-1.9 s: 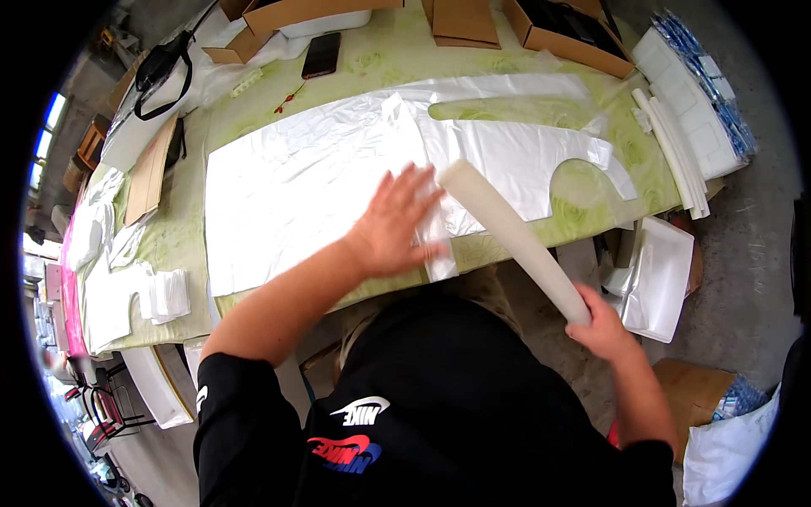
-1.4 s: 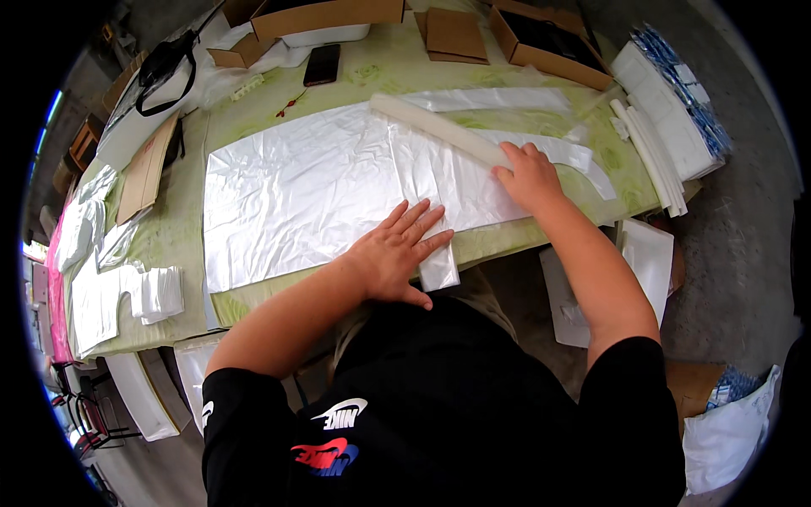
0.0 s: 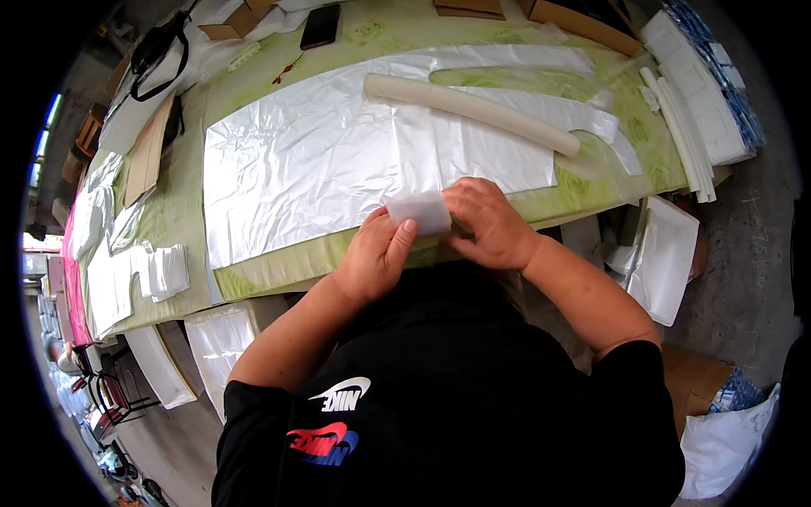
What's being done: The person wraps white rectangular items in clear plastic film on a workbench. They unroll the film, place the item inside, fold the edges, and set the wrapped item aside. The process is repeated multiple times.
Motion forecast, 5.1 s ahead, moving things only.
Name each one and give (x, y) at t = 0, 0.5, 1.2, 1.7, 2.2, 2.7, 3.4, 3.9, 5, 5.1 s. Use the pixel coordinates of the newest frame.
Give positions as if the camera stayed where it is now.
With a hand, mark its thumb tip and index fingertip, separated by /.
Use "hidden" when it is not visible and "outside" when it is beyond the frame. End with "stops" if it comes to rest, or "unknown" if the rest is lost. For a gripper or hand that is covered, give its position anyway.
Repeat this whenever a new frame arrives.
folded white plastic apron: (417, 180) (417, 159) (423, 172) (440, 230) (436, 213) (415, 187) (429, 218) (427, 201) (426, 188) (426, 185)
left hand: (418, 227)/(424, 206) (407, 212)/(384, 155) (412, 213)/(378, 157) (424, 256)/(447, 231) (416, 245)/(421, 201) (411, 234)/(400, 174) (410, 252)/(425, 207) (399, 222)/(406, 207) (400, 210)/(398, 205) (400, 207)/(397, 203)
right hand: (453, 237)/(437, 209) (441, 187)/(448, 185) (449, 212)/(457, 180) (446, 261)/(438, 222) (450, 228)/(445, 213) (424, 195)/(435, 191) (464, 244)/(457, 212) (453, 220)/(450, 209) (444, 210)/(450, 206) (444, 208)/(451, 205)

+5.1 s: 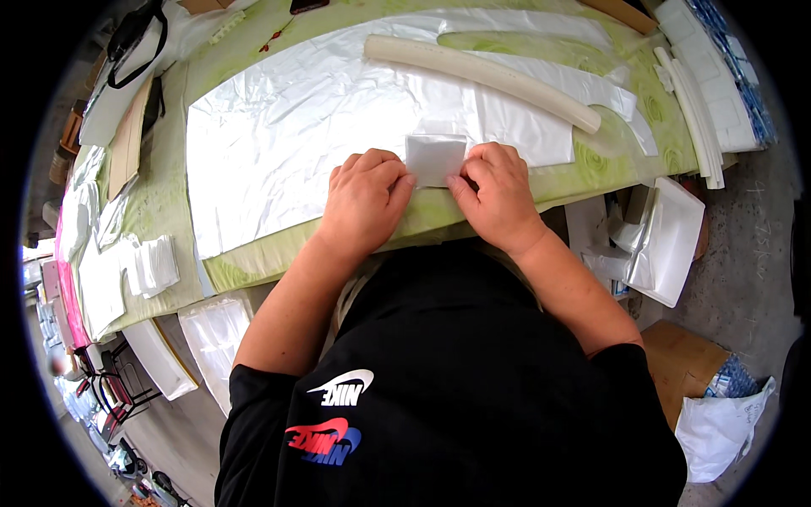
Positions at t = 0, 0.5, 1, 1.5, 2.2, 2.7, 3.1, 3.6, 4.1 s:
folded white plastic apron: (436, 157) (432, 149) (437, 149) (414, 256) (137, 274) (146, 266) stops
left hand: (407, 182)/(403, 177) (416, 171)/(415, 139) (431, 209)/(430, 163) (407, 233)/(425, 229) (132, 264)/(125, 258) (156, 256)/(142, 247) (192, 259)/(171, 251) (313, 176)/(301, 162) (320, 189)/(314, 177)
right hand: (454, 182)/(463, 179) (454, 169)/(464, 171) (454, 165)/(451, 123) (437, 251)/(422, 213) (412, 231)/(401, 217) (414, 233)/(403, 221) (410, 233)/(401, 223) (426, 207)/(416, 196) (445, 199)/(437, 184)

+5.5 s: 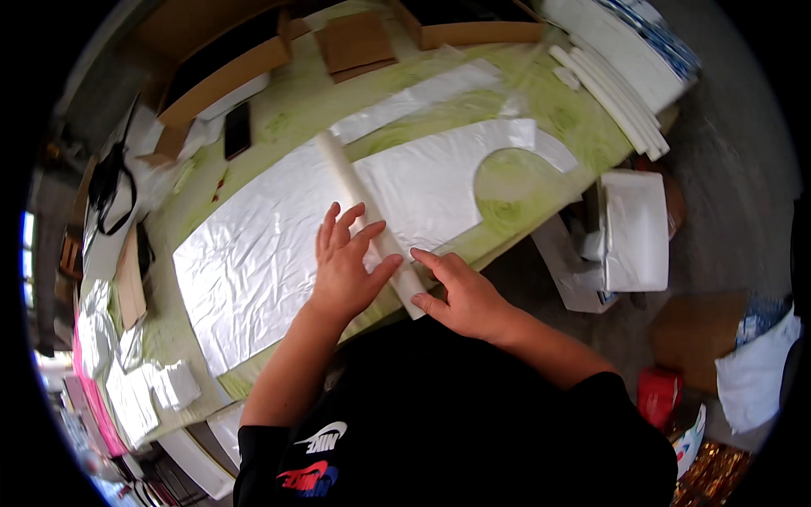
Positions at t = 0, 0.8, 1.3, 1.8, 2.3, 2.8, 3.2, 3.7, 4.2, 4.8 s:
thin translucent plastic apron sheet: (307, 234) (341, 237) (344, 232) (340, 233) (337, 227) (344, 207) (300, 252) (298, 249) (295, 252) (277, 258)
left hand: (394, 254)/(383, 224) (439, 202)/(433, 199) (438, 204)/(432, 201) (433, 200)/(429, 198) (447, 178)/(429, 162) (315, 177)/(315, 173) (265, 253)/(247, 237) (360, 250)/(345, 219) (365, 252)/(344, 214) (344, 240)/(336, 214)
right hand: (420, 299)/(418, 252) (474, 283)/(472, 267) (466, 250)/(461, 236) (462, 244)/(457, 229) (465, 166)/(456, 128) (484, 147)/(502, 113) (490, 144)/(505, 114) (403, 207)/(386, 188) (519, 155)/(521, 136) (391, 288)/(369, 266)

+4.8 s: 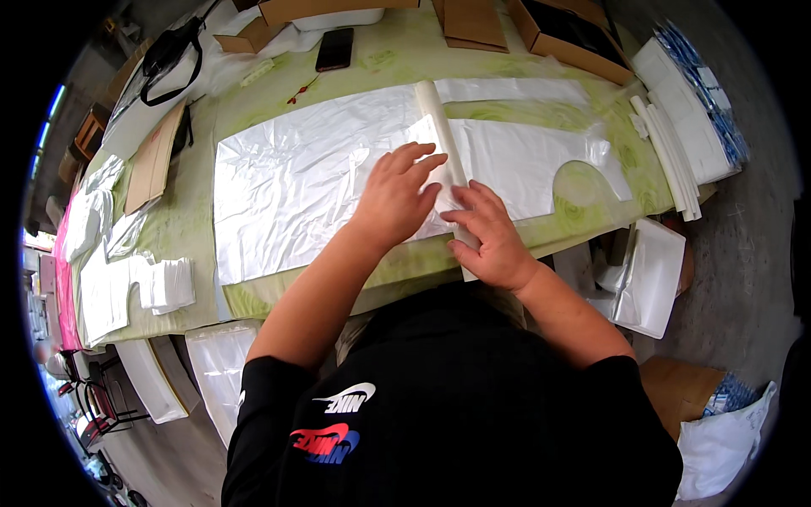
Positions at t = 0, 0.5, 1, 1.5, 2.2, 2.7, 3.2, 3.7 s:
long cream rolling tube: (452, 177) (446, 180) (437, 180) (389, 191) (372, 193) (351, 193) (292, 205) (226, 218)
thin translucent plastic apron sheet: (342, 180) (337, 181) (330, 178) (305, 188) (299, 192) (283, 193) (261, 193) (234, 201)
left hand: (424, 184)/(427, 157) (425, 188)/(424, 171) (432, 180)/(441, 151) (406, 210)/(403, 180) (354, 235)/(351, 216) (353, 186)/(365, 176) (311, 226)/(307, 196) (246, 223)/(209, 201)
right hand: (455, 244)/(445, 215) (455, 250)/(448, 215) (438, 250)/(428, 222) (416, 182)/(416, 147) (344, 229)/(337, 200) (343, 237)/(332, 228) (319, 312)/(309, 309) (366, 307)/(356, 302)

